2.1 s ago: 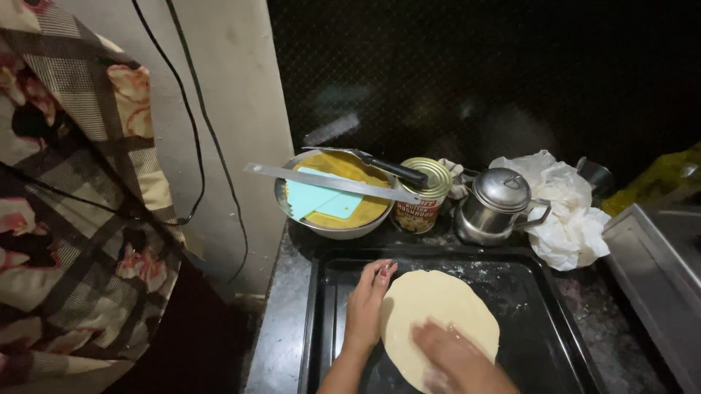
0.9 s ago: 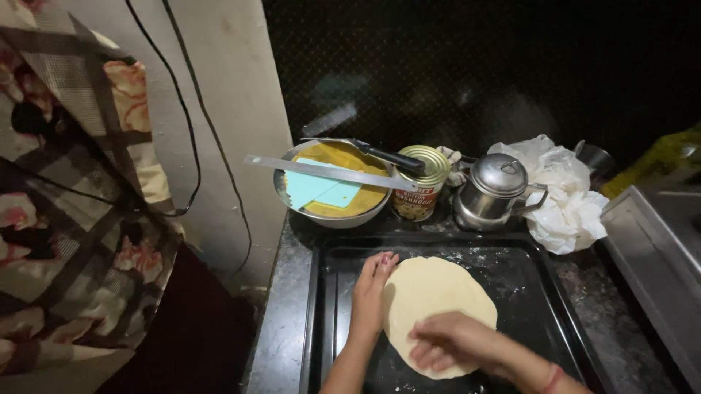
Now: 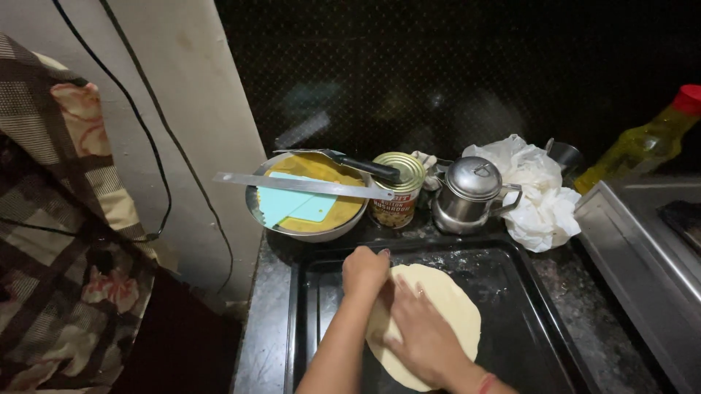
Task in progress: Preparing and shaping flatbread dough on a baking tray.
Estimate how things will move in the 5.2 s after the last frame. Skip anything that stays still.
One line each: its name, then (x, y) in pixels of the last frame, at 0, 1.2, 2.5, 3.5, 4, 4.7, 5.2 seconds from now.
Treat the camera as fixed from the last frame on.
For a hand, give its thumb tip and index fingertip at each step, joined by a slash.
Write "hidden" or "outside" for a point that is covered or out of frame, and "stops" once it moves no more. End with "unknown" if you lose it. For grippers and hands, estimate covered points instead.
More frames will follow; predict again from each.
round flatbread dough: (425, 326) (421, 325) (422, 324) (420, 323) (426, 324) (424, 319) (380, 317)
left hand: (387, 251)/(372, 260) (366, 249)/(383, 252) (364, 246)/(385, 254) (369, 246)/(386, 253) (396, 274)/(372, 268) (391, 299)/(374, 284) (396, 321)/(374, 313)
right hand: (385, 341)/(393, 297) (425, 245)/(407, 260) (444, 381)/(439, 325) (431, 361)/(417, 323) (443, 291)/(453, 280) (446, 301)/(454, 289) (390, 343)/(387, 316)

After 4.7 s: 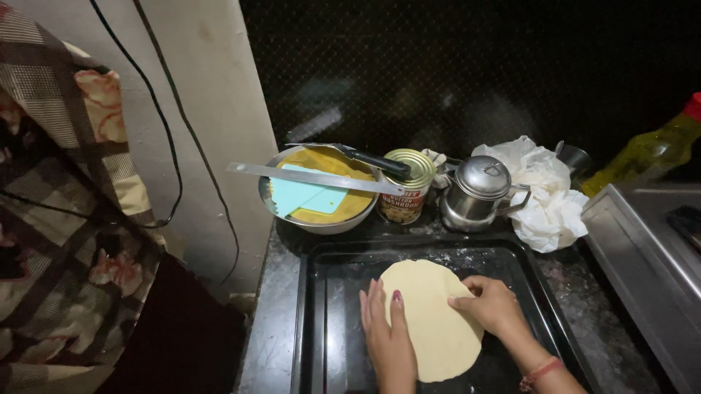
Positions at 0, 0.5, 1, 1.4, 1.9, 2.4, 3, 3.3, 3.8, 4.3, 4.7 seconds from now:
round flatbread dough: (429, 320) (386, 314) (479, 314) (410, 300) (493, 296) (409, 318) stops
left hand: (397, 297)/(381, 282) (402, 320)/(380, 310) (445, 295)/(421, 273) (458, 287)/(436, 256) (421, 264)/(427, 246) (337, 261)/(403, 254) (359, 242)/(420, 251) (373, 252)/(396, 276) (376, 334)/(349, 343) (390, 338)/(351, 327) (404, 356)/(337, 315)
right hand: (451, 302)/(459, 291) (396, 341)/(393, 314) (512, 271)/(476, 247) (476, 268)/(428, 239) (514, 287)/(448, 248) (449, 286)/(450, 271) (435, 299)/(428, 282) (437, 305)/(437, 296) (444, 319)/(449, 313) (449, 310)/(446, 301) (416, 377)/(423, 331)

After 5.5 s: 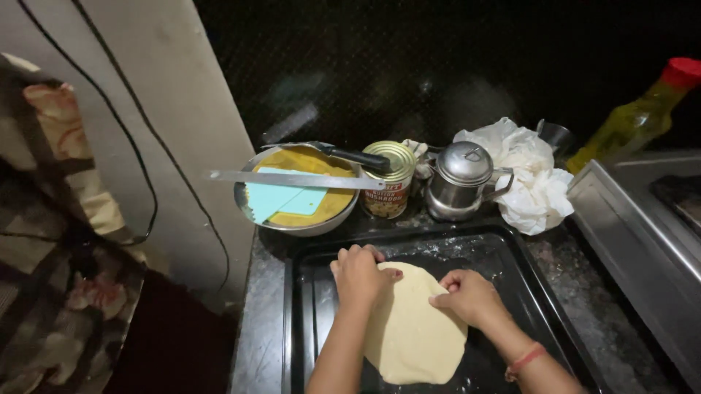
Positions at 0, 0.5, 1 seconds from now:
left hand: (399, 275)/(380, 260) (413, 274)/(403, 263) (367, 289)/(338, 292)
right hand: (434, 302)/(446, 289) (434, 290)/(441, 280) (452, 310)/(466, 290)

